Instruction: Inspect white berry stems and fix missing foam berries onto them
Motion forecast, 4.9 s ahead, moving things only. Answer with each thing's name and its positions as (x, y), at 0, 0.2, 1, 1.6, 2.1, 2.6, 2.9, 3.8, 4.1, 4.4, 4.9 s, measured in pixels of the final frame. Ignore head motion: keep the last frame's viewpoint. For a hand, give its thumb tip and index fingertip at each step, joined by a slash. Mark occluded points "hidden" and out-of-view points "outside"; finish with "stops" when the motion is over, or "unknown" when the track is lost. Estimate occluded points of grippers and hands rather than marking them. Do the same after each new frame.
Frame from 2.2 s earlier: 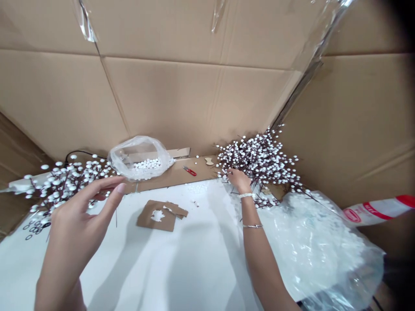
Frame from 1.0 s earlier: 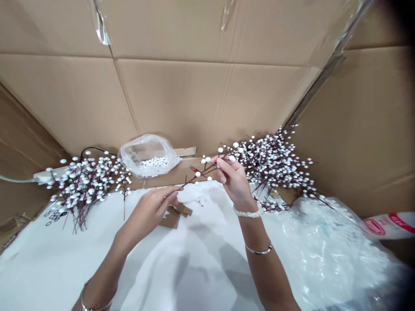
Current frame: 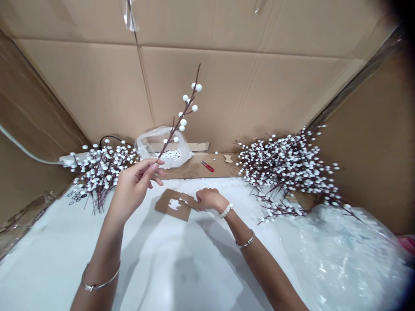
brown stem with white berries: (178, 124) (178, 125) (176, 126) (148, 109) (154, 102) (155, 103) (157, 104) (168, 113) (179, 121) stops
small cardboard strip with glue: (191, 203) (190, 203) (193, 194) (181, 145) (172, 145) (172, 146) (173, 147) (187, 137) (196, 133) stops
left hand: (159, 165)/(163, 164) (159, 165)/(164, 165) (159, 164)/(163, 164) (156, 153)/(159, 155) (159, 155)/(163, 157) (159, 155)/(162, 156) (160, 157)/(162, 157) (163, 159)/(165, 158) (167, 162)/(169, 161) stops
right hand: (199, 210)/(200, 204) (199, 211)/(199, 205) (198, 203)/(203, 200) (189, 163)/(191, 162) (186, 164)/(185, 162) (186, 163)/(184, 162) (187, 163)/(184, 162) (198, 157)/(197, 157) (203, 155)/(203, 154) stops

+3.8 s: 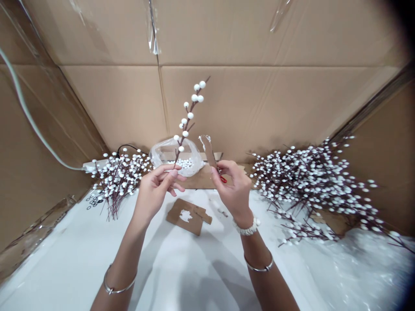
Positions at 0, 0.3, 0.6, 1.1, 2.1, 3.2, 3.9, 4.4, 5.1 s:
brown stem with white berries: (187, 126) (196, 133) (199, 135) (199, 134) (208, 142) (206, 141) (212, 161) stops
small cardboard strip with glue: (208, 151) (217, 148) (217, 147) (217, 147) (238, 142) (235, 142) (261, 138) (255, 139) (255, 139)
left hand: (180, 171)/(181, 169) (184, 174)/(184, 172) (186, 175)/(186, 173) (186, 175)/(186, 173) (186, 178)/(189, 179) (185, 177)/(188, 178) (180, 186)/(185, 189) stops
right hand: (215, 169)/(214, 169) (220, 167)/(220, 166) (221, 166)/(221, 166) (221, 166)/(221, 166) (236, 160)/(238, 160) (237, 160)/(237, 159) (252, 154)/(259, 157) (249, 155)/(253, 156) (249, 155)/(253, 156)

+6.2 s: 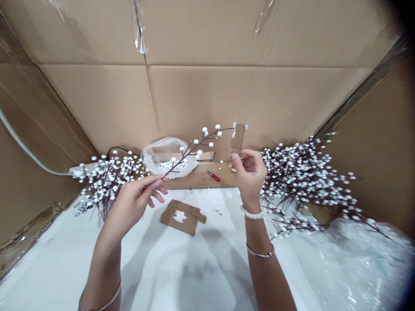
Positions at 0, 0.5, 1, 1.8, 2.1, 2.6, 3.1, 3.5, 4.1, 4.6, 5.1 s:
brown stem with white berries: (189, 153) (185, 152) (181, 146) (173, 149) (172, 148) (188, 143) (222, 141) (271, 130) (280, 124) (277, 126) (210, 141)
small cardboard strip with glue: (238, 139) (235, 140) (234, 140) (200, 200) (198, 211) stops
left hand: (163, 181)/(166, 182) (159, 180)/(163, 181) (154, 179)/(159, 179) (151, 176)/(155, 177) (150, 177)/(155, 178) (171, 180)/(175, 181) (178, 173)/(182, 178) (187, 165)/(184, 164) (189, 164)/(186, 163) (184, 156)/(182, 156) (180, 159)/(179, 156)
right hand: (234, 155)/(238, 156) (233, 155)/(236, 156) (232, 155)/(235, 156) (209, 199)/(208, 200) (209, 210)/(206, 213) (201, 197)/(197, 196) (201, 164)/(197, 167) (246, 153)/(239, 154) (254, 152)/(245, 155) (253, 152)/(247, 156) (207, 162)/(205, 173)

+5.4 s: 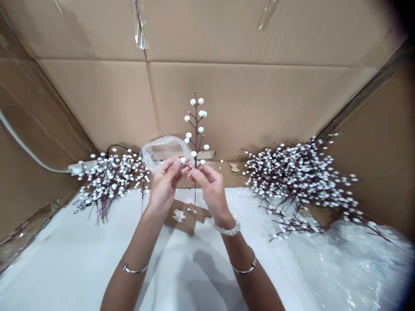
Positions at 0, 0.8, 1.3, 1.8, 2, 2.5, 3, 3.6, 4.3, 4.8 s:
brown stem with white berries: (196, 138) (200, 141) (199, 139) (207, 136) (219, 133) (215, 134) (231, 145) (238, 143) (231, 148) (200, 161)
white foam berry: (183, 160) (191, 163) (193, 164) (197, 159) (202, 156) (202, 158) hidden hidden hidden hidden
left hand: (181, 159)/(182, 158) (188, 163)/(187, 162) (191, 164)/(191, 163) (191, 162)/(191, 156) (203, 175)/(205, 171) (206, 178)/(207, 181) (214, 184)/(214, 189) (183, 164)/(180, 162) (178, 152)/(178, 152) (185, 155)/(184, 153)
right hand: (192, 169)/(189, 176) (195, 169)/(195, 175) (196, 168)/(195, 175) (200, 164)/(196, 169) (206, 162)/(198, 164) (209, 163)/(199, 165) (226, 155)/(223, 153) (233, 152)/(231, 151) (228, 153)/(225, 153) (197, 165)/(193, 163)

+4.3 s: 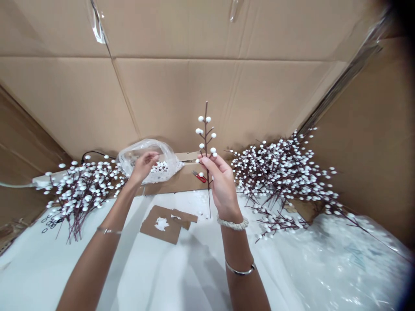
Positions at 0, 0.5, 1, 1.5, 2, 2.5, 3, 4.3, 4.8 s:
brown stem with white berries: (206, 150) (168, 168) (169, 168) (170, 168) (171, 168) (173, 167) (186, 159) (210, 165) (203, 167)
white foam berry: hidden (157, 165) (159, 167) (161, 168) (162, 169) (164, 168) (178, 158) hidden hidden
left hand: (158, 156)/(159, 156) (152, 163)/(154, 159) (155, 165)/(156, 164) (158, 167)/(157, 166) (160, 167)/(158, 168) (164, 168)/(161, 168) (181, 195)/(186, 196) (164, 166)/(162, 167) (165, 160)/(160, 161)
right hand: (202, 157)/(200, 156) (164, 174)/(162, 171) (164, 175)/(169, 178) (165, 175)/(170, 179) (165, 174)/(171, 179) (167, 172)/(169, 174) (181, 164)/(178, 161) (211, 155)/(211, 155) (203, 156)/(202, 156)

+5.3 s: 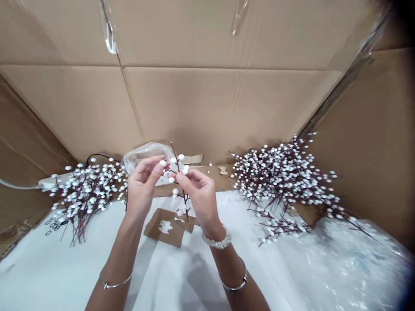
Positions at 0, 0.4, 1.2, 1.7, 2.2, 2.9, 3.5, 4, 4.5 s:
brown stem with white berries: (181, 180) (181, 180) (183, 179) (182, 179) (181, 178) (179, 177) (190, 181) (235, 182) (246, 187)
white foam berry: (163, 163) (166, 164) (170, 166) (172, 167) (173, 168) (172, 168) (187, 169) hidden hidden
left hand: (161, 165)/(161, 158) (165, 166)/(164, 161) (170, 168)/(166, 165) (171, 169)/(167, 166) (172, 171)/(167, 169) (171, 172)/(168, 165) (190, 188)/(189, 193) (199, 190)/(199, 195) (209, 197)/(209, 199)
right hand: (177, 173)/(173, 175) (177, 174)/(174, 175) (179, 173)/(178, 178) (179, 176)/(179, 178) (179, 175)/(178, 177) (177, 175)/(175, 174) (199, 166)/(194, 160) (248, 159)/(243, 165) (253, 159)/(250, 169)

